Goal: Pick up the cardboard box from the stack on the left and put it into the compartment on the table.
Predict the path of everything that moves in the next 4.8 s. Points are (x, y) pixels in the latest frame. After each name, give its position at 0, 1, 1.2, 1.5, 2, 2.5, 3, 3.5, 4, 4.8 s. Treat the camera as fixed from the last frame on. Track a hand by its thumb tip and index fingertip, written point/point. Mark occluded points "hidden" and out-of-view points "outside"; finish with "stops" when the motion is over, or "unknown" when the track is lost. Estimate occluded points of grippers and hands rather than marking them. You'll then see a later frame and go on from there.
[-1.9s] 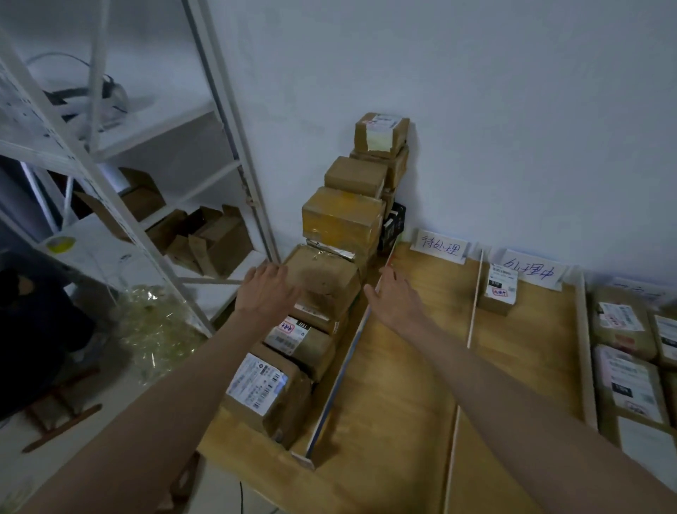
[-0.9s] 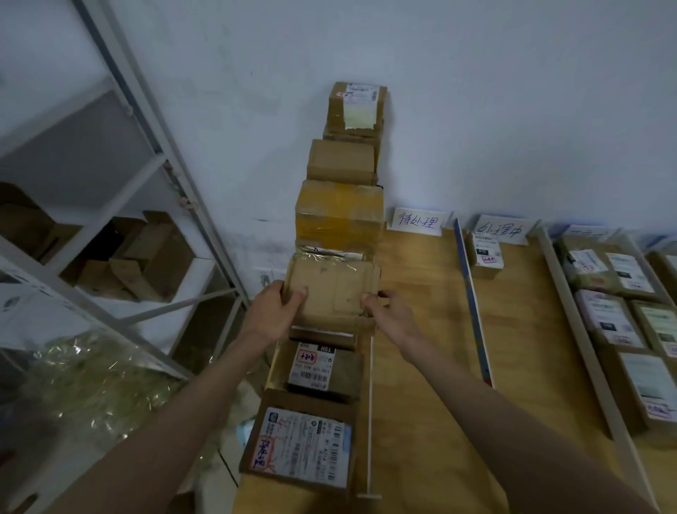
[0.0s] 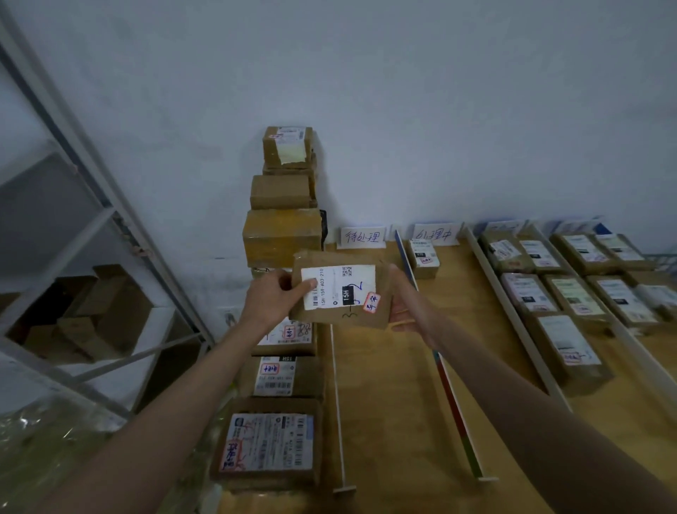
flat brown cardboard box with white label marked 2: (341, 288) (384, 330) (445, 340) (566, 363) outside outside outside outside outside (675, 351)
left hand: (314, 280)/(302, 277) (373, 294)/(357, 271) (413, 298)/(398, 277) (505, 329)/(484, 304) outside/(657, 373) outside outside/(650, 339) outside/(641, 342) (669, 353)/(633, 343) (661, 313)/(627, 308)
right hand: (388, 268)/(379, 302) (412, 340)/(426, 346) (471, 356)/(487, 369) (595, 380)/(612, 403) outside outside outside outside outside outside

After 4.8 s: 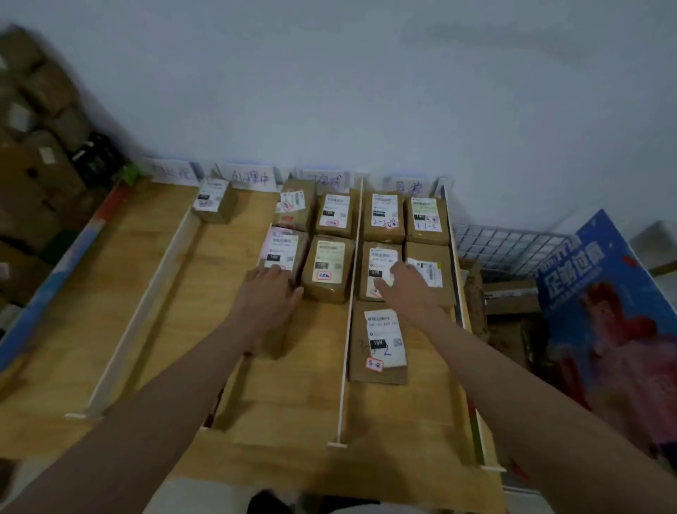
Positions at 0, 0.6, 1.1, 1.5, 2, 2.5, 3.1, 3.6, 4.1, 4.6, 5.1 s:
cardboard box with large blue-cornered shipping label: outside outside outside outside outside outside outside outside (18, 250) (112, 196) (169, 188)
left hand: (300, 287)/(288, 277) (10, 332)/outside outside outside outside outside outside outside (7, 254)/(13, 266) (108, 195)/(107, 215) (165, 193)/(161, 208)
right hand: (375, 279)/(393, 275) (110, 293)/(130, 260) outside outside outside outside outside (18, 238)/(41, 222) (76, 262)/(99, 243) (148, 203)/(164, 191) (187, 206)/(201, 193)

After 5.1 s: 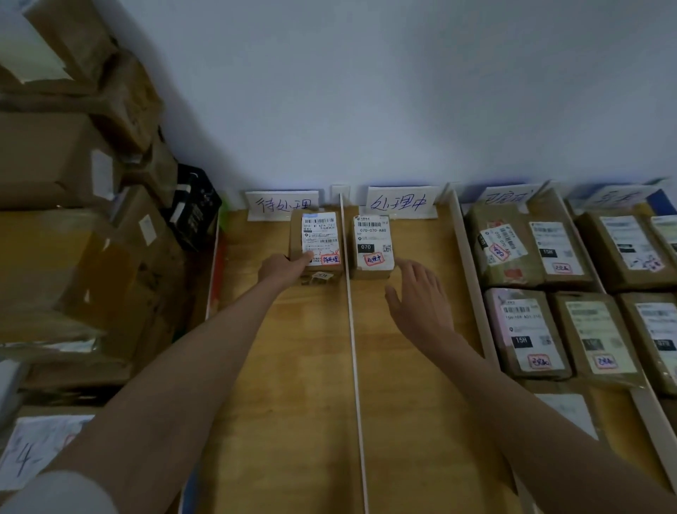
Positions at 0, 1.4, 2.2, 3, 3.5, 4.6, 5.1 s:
cardboard box wrapped in yellow tape: (53, 276) (53, 276) outside (116, 510) outside outside outside
left hand: (313, 252)/(299, 270) outside outside outside outside outside outside
right hand: (390, 284)/(399, 257) (113, 357)/(163, 300) (28, 276)/(60, 316) (207, 472)/(246, 507) outside outside outside

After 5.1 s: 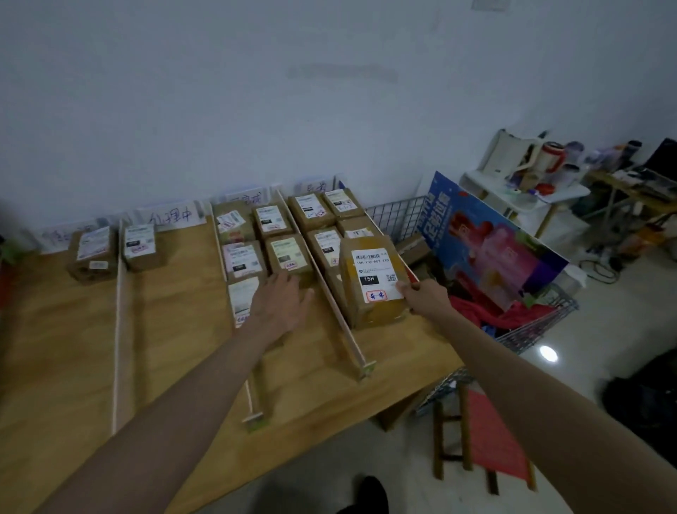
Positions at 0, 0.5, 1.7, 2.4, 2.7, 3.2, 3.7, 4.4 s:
cardboard box wrapped in yellow tape: (373, 280) (421, 267) (394, 275) (399, 277) (399, 277) (399, 277) hidden hidden
left hand: (311, 287)/(296, 280) (366, 278)/(350, 276) (357, 281)/(344, 283) (306, 250)/(287, 244) (225, 280)/(198, 269) outside outside outside
right hand: (398, 281)/(403, 299) (437, 268)/(444, 286) (410, 278)/(416, 287) (359, 225)/(355, 214) (292, 245)/(286, 229) (97, 351)/(98, 315) outside outside

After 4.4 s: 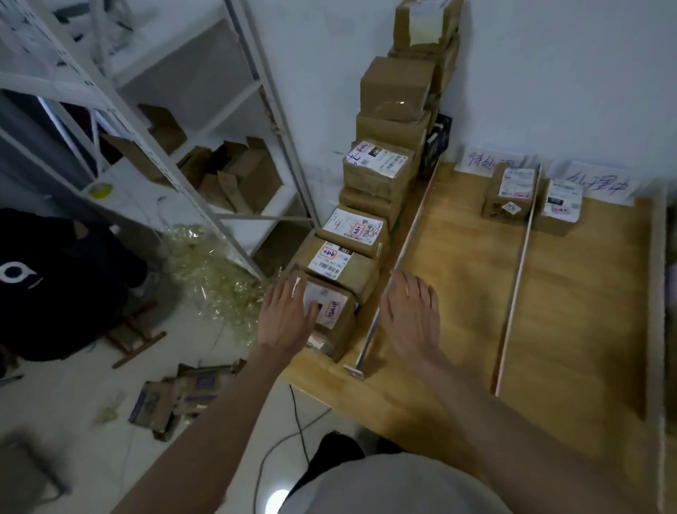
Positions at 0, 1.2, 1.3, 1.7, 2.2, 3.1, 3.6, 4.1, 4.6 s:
cardboard box with large blue-cornered shipping label: (512, 192) (512, 192) (512, 192) (512, 192) (512, 192) (512, 192) (512, 192) (512, 188) (510, 208)
small cardboard box with label 150: (323, 308) (288, 308) (291, 305) (372, 285) (469, 253) (441, 197) (455, 215) (448, 213) (465, 196)
left hand: (315, 299)/(305, 277) (268, 283)/(283, 260) (271, 278)/(288, 255) (343, 228)/(354, 209) (412, 228)/(408, 214) (439, 200)/(432, 187) (447, 225)/(444, 204) (441, 222)/(443, 204) (448, 207)/(460, 190)
right hand: (389, 294)/(395, 275) (300, 316)/(310, 319) (298, 314)/(310, 318) (371, 304)/(371, 311) (473, 258)/(480, 270) (449, 200)/(458, 210) (461, 218)/(474, 227) (492, 208)/(500, 186) (501, 222)/(499, 207)

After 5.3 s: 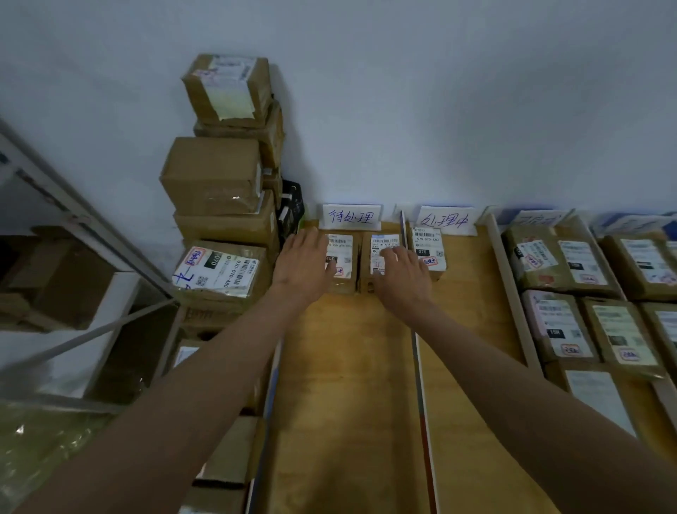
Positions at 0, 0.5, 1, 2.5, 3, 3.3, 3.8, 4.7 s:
taped cardboard box with label 070 and blue 7: (221, 274) (221, 274) (223, 273) (253, 368) (363, 370) (382, 351) (383, 324) (392, 343)
left hand: (334, 258)/(325, 238) (211, 279)/(192, 255) (202, 281)/(187, 272) (244, 373)/(240, 376) (365, 372)/(347, 375) (379, 354)/(365, 364) (380, 330)/(369, 338) (329, 355)/(314, 332)
right hand: (378, 267)/(384, 249) (285, 281)/(312, 279) (234, 274)/(258, 286) (347, 358)/(366, 341) (451, 384)/(462, 358) (459, 367)/(465, 344) (449, 346)/(456, 322) (410, 343)/(416, 315)

